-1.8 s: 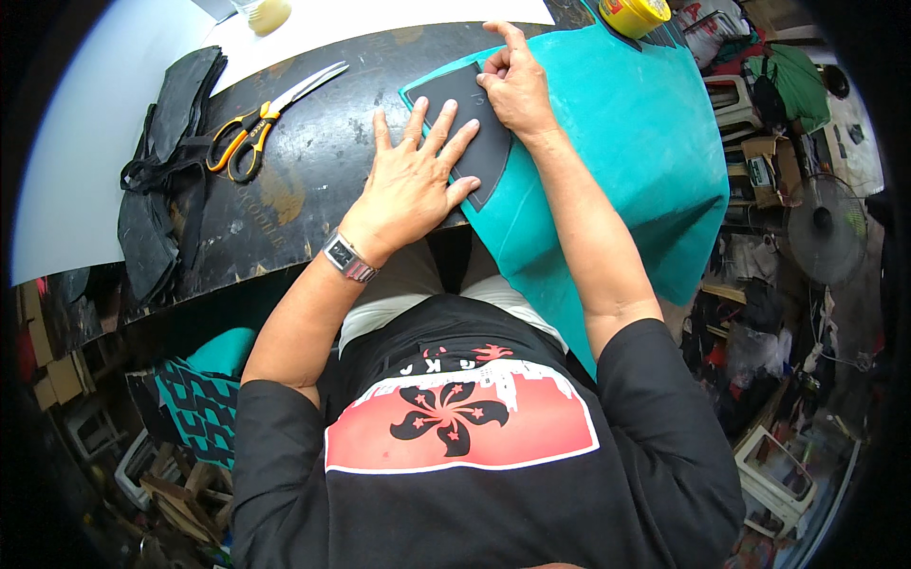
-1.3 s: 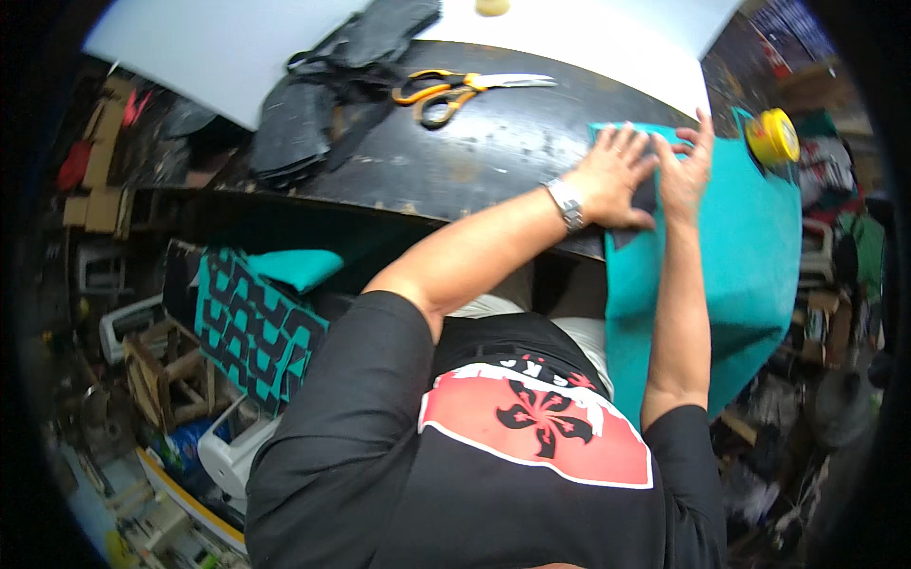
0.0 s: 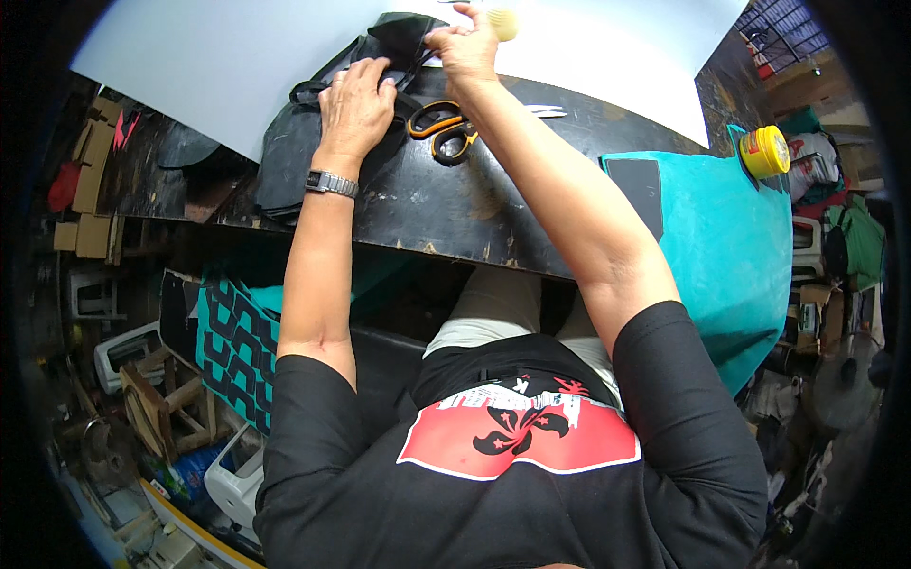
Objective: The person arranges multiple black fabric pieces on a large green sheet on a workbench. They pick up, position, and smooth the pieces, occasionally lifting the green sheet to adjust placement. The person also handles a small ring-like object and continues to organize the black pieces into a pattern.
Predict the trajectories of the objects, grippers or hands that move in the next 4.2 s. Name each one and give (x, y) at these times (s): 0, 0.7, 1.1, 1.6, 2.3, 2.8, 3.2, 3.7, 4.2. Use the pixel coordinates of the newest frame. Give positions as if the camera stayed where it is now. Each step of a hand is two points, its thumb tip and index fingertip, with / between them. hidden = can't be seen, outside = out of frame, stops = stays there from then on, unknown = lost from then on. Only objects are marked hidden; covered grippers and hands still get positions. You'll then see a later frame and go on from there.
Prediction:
black fabric piece with flared end: (408, 34) (696, 189) (702, 214) (685, 221) (679, 217) (678, 217) (680, 220) (688, 229) (682, 238)
left hand: (390, 76)/(385, 61) (669, 228)/(650, 178) (685, 215)/(671, 177) (677, 172)/(670, 148) (656, 164)/(654, 135) (656, 166)/(665, 148) (652, 204)/(670, 166) (653, 242)/(680, 199) (642, 332)/(676, 266)
right hand: (424, 30)/(438, 14) (712, 133)/(726, 107) (712, 176)/(732, 153) (686, 234)/(709, 192) (683, 226)/(705, 197) (683, 228)/(705, 199) (680, 232)/(715, 199) (699, 237)/(737, 202) (654, 148)/(676, 120)

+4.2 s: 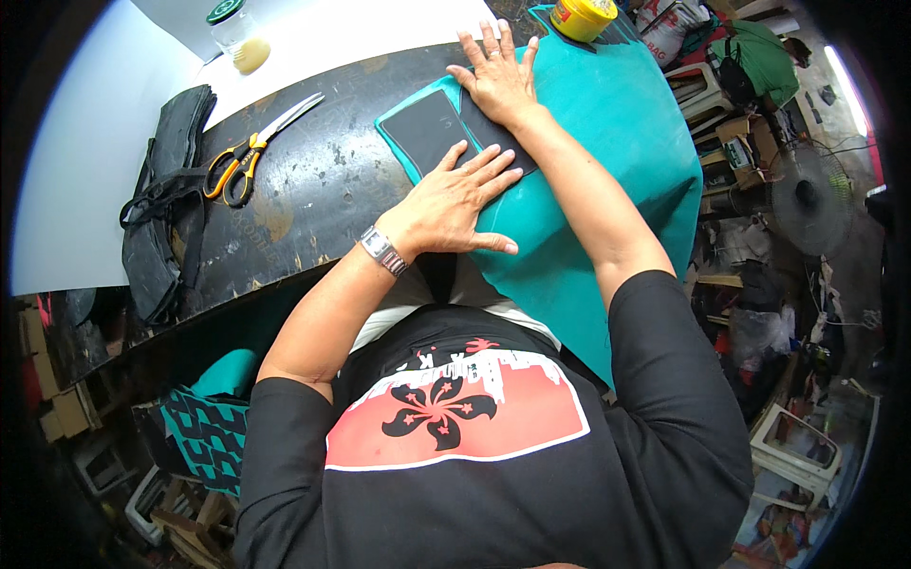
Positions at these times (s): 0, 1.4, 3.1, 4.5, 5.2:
black fabric piece with curved taper: hidden hidden (148, 275) (328, 107) (540, 102)
left hand: (512, 253)/(517, 168) (175, 177)/(166, 165) (158, 295)/(137, 287) (227, 177)/(208, 139) (509, 71)/(500, 63)
right hand: (450, 70)/(460, 31) (198, 148)/(166, 142) (155, 256)/(126, 218) (326, 63)/(255, 4) (591, 122)/(611, 92)

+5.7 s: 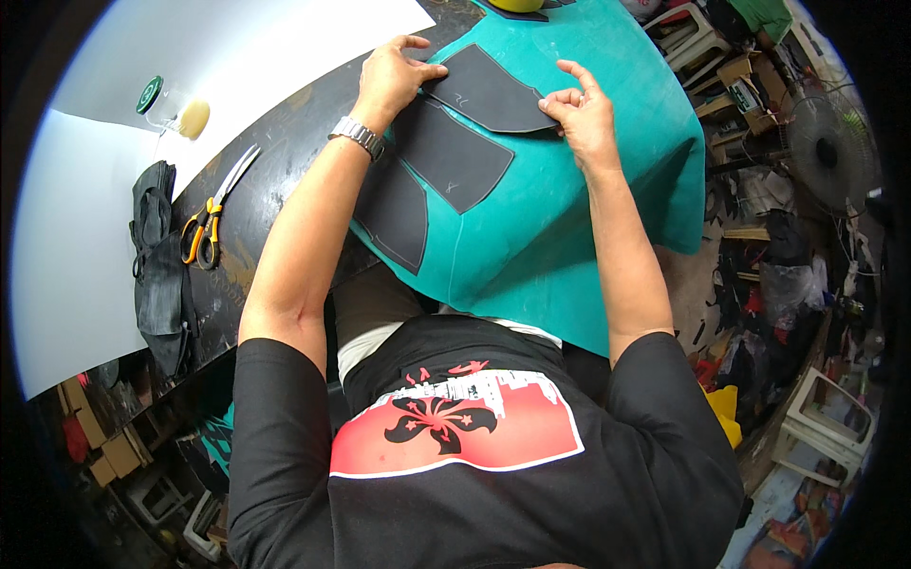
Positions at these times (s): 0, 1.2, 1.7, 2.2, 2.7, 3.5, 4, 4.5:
left hand: (442, 71)/(425, 46) (430, 65)/(412, 42) (428, 59)/(411, 40) (431, 62)/(414, 42) (431, 61)/(418, 43) (460, 139)/(462, 89) (479, 170)/(470, 102) (517, 216)/(523, 139)
right hand: (539, 103)/(556, 65) (531, 94)/(538, 68) (529, 92)/(534, 67) (528, 98)/(532, 74) (529, 98)/(535, 75) (527, 100)/(534, 73) (545, 90)/(558, 44) (416, 51)/(413, 17)

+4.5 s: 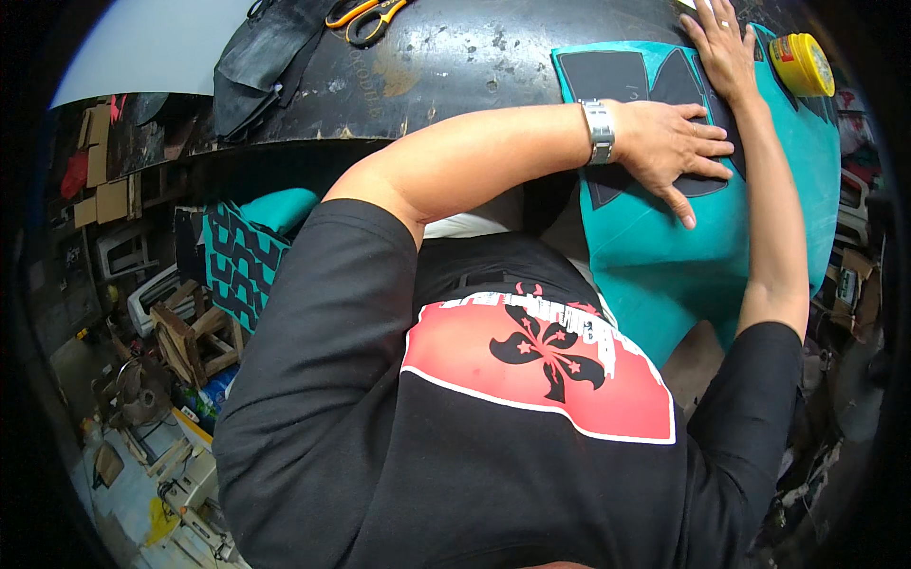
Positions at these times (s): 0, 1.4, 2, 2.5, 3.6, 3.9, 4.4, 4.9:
left hand: (685, 227)/(729, 175) outside outside outside outside stops
right hand: (688, 28)/(704, 3) (349, 69)/outside outside (87, 285)/(44, 202) unknown

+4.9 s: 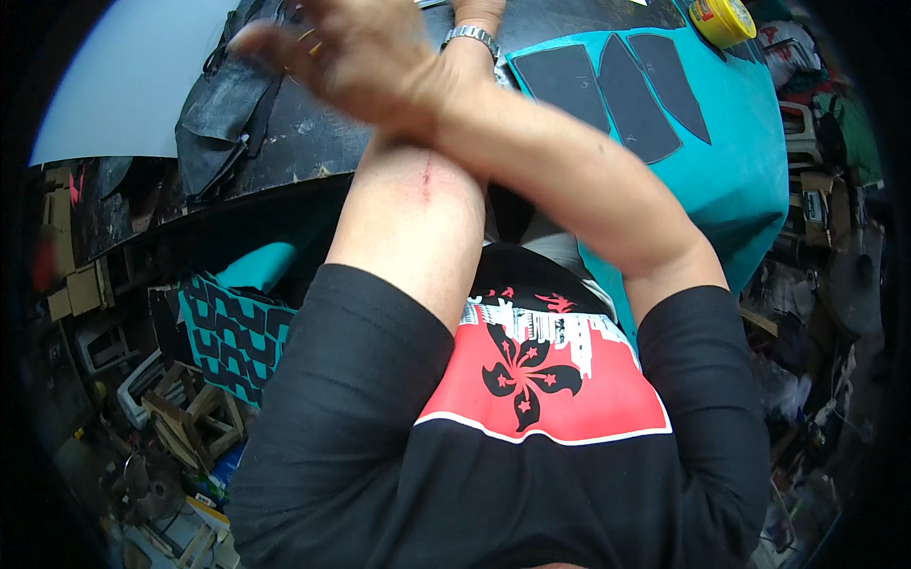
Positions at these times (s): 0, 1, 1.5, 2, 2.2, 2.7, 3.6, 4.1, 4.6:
right hand: (229, 65)/outside (167, 228)/(150, 89) (208, 129)/(163, 47) (228, 66)/(178, 4) (210, 142)/(170, 72) (348, 7)/outside (236, 25)/outside (192, 145)/(178, 24) (200, 134)/(176, 77)

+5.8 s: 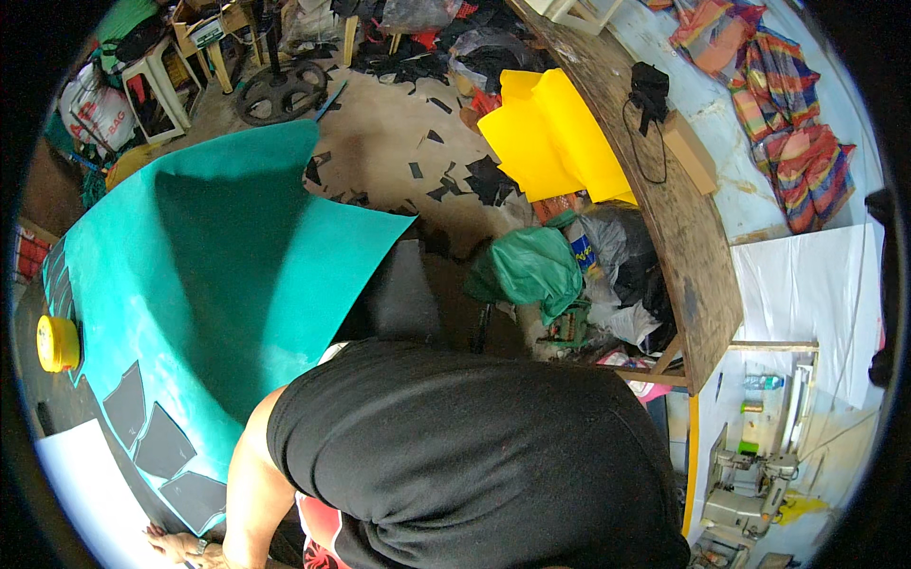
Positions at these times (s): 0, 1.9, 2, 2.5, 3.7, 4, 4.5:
left hand: (144, 496)/(135, 488) (174, 542)/(151, 532) (167, 533)/(147, 524) (136, 503)/(131, 501) outside outside outside

